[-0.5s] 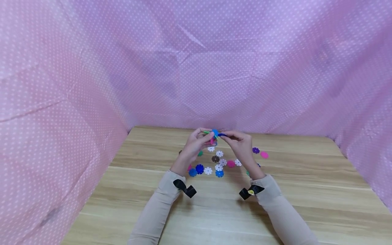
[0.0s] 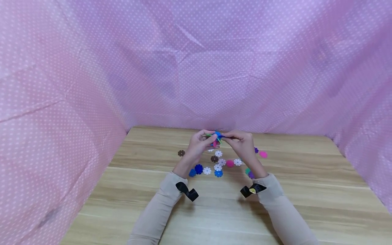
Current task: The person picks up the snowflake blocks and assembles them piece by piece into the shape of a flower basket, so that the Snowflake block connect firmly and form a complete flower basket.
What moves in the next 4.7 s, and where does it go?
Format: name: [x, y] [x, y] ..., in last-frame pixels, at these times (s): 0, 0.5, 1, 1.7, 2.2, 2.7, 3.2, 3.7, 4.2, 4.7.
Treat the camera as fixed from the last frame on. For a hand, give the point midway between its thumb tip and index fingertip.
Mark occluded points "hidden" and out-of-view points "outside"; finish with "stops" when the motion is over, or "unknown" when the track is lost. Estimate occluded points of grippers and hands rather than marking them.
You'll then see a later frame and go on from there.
light blue snowflake block: [218, 135] [217, 132] [216, 134] [211, 133] [212, 135] [210, 135] [211, 137] [213, 137] stops
pink snowflake block: [215, 144] [213, 142] [208, 144] hidden hidden hidden hidden hidden [207, 140] [207, 140]
dark blue snowflake block: [222, 137] [222, 136] [219, 139] [213, 141] [213, 145] [211, 143] [213, 144] [215, 145] stops
white snowflake block: [218, 167] [218, 167] [218, 167] [218, 167] [217, 168] [220, 155] [219, 141] stops
left hand: [215, 135] [213, 131] [212, 130] [210, 131] [211, 131] [208, 131] [210, 133] [211, 134] stops
right hand: [221, 137] [221, 137] [220, 141] [216, 152] [216, 170] [218, 156] [219, 141] stops

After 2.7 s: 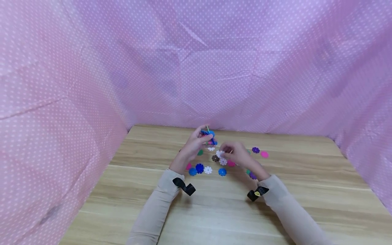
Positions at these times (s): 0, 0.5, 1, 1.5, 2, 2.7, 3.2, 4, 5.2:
light green snowflake block: [208, 129] [209, 131] [212, 131] [213, 131] [213, 131] [208, 129] [209, 129] [214, 130] [216, 133]
pink snowflake block: hidden hidden hidden [209, 139] [209, 139] [204, 135] [201, 133] [206, 136] [208, 137]
white snowflake block: [221, 154] [220, 140] [220, 140] [220, 139] [220, 139] [211, 137] [214, 139] [218, 142] [218, 145]
light blue snowflake block: [222, 172] [222, 172] [222, 172] [222, 172] [222, 172] [222, 172] [225, 170] [223, 137] [221, 139]
right hand: [219, 155] [220, 140] [221, 141] [220, 140] [220, 140] [220, 166] [222, 173] [222, 137] [220, 141]

